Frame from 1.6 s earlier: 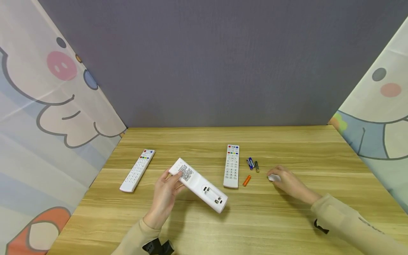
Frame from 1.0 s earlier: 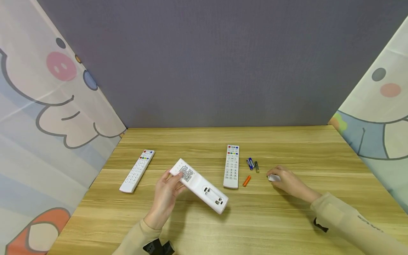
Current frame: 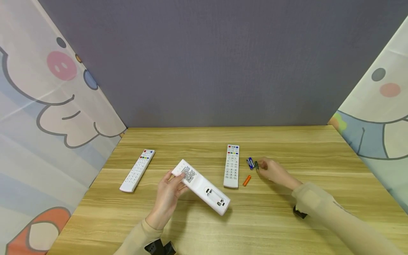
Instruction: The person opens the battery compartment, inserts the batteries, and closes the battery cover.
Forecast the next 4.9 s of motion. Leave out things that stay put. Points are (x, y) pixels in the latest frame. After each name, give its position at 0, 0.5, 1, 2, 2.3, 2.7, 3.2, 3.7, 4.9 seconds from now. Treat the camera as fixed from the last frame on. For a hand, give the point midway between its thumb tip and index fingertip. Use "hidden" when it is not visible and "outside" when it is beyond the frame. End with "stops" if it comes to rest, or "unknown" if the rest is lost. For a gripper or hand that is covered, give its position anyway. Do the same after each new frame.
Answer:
black and green battery: (257, 166) (257, 165) (257, 165) (259, 164) (255, 167) (247, 172) (237, 180) (232, 186) (224, 189)
right hand: (260, 168) (259, 167) (259, 168) (261, 164) (258, 169) (249, 176) (241, 186) (236, 194) (228, 201)

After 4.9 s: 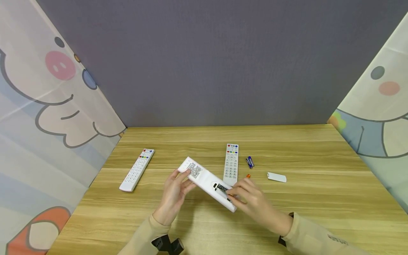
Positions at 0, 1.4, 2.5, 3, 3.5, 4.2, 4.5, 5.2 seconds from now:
right hand: (227, 200) (231, 197) (229, 198) (230, 200) (237, 194) (247, 183) stops

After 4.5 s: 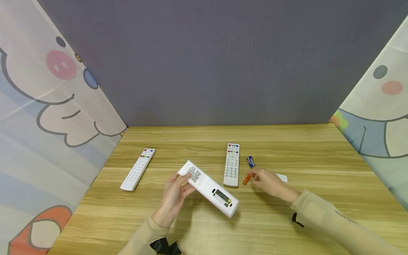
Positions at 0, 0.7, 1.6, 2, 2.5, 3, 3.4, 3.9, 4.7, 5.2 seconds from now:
orange battery: (247, 179) (247, 179) (248, 180) (248, 182) (247, 182) (244, 182) (240, 182) (237, 184) (228, 189) (226, 192)
right hand: (251, 181) (249, 181) (250, 186) (252, 186) (249, 188) (245, 188) (241, 187) (237, 186) (227, 189) (224, 193)

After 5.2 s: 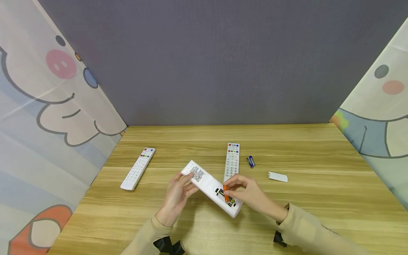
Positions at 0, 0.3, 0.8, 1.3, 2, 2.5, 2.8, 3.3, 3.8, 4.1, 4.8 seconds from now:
orange battery: (226, 193) (226, 196) (226, 199) (225, 200) (224, 201) (225, 202) (224, 201) (223, 201) (221, 201) (220, 201) (217, 201)
left hand: (190, 175) (190, 175) (191, 175) (190, 175) (190, 176) (189, 177) (188, 177) (188, 176) (187, 176) (186, 177) (182, 178)
right hand: (224, 193) (223, 196) (222, 200) (221, 207) (222, 211) (221, 211) (220, 211) (220, 212) (229, 205) (240, 198) (262, 183)

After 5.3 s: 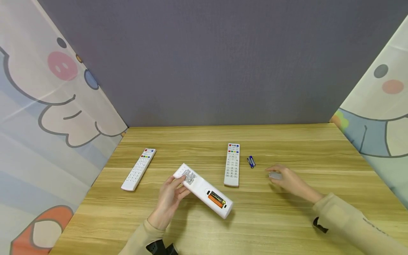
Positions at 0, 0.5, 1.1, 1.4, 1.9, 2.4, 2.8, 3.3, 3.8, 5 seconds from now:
white battery cover: (276, 176) (276, 176) (276, 176) (276, 176) (272, 175) (262, 178) (253, 182) (244, 186) (237, 188) (231, 191)
black and green battery: (218, 198) (218, 198) (218, 197) (218, 197) (219, 198) (220, 197) (221, 196) (223, 195) (225, 194) (223, 190)
orange battery: (215, 201) (215, 202) (215, 202) (216, 202) (216, 201) (217, 200) (219, 200) (221, 199) (223, 198) (223, 195)
left hand: (181, 178) (181, 179) (181, 179) (181, 179) (182, 178) (183, 178) (185, 177) (187, 175) stops
right hand: (271, 177) (273, 178) (273, 178) (273, 178) (268, 178) (258, 180) (250, 181) (241, 185) (234, 188) (227, 194)

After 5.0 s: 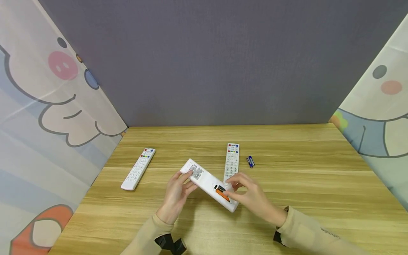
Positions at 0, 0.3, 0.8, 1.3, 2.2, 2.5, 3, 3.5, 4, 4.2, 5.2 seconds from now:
white battery cover: (230, 191) (230, 191) (226, 194) (226, 196) (224, 197) (224, 197) (224, 197) (226, 198) (228, 197) (229, 197) hidden
left hand: (189, 173) (189, 173) (191, 173) (191, 173) (190, 174) (190, 174) (190, 174) (191, 172) (194, 170) (196, 169) (198, 170)
right hand: (226, 193) (224, 195) (221, 197) (219, 201) (221, 206) (221, 207) (221, 207) (223, 207) (223, 206) (223, 206) (224, 209)

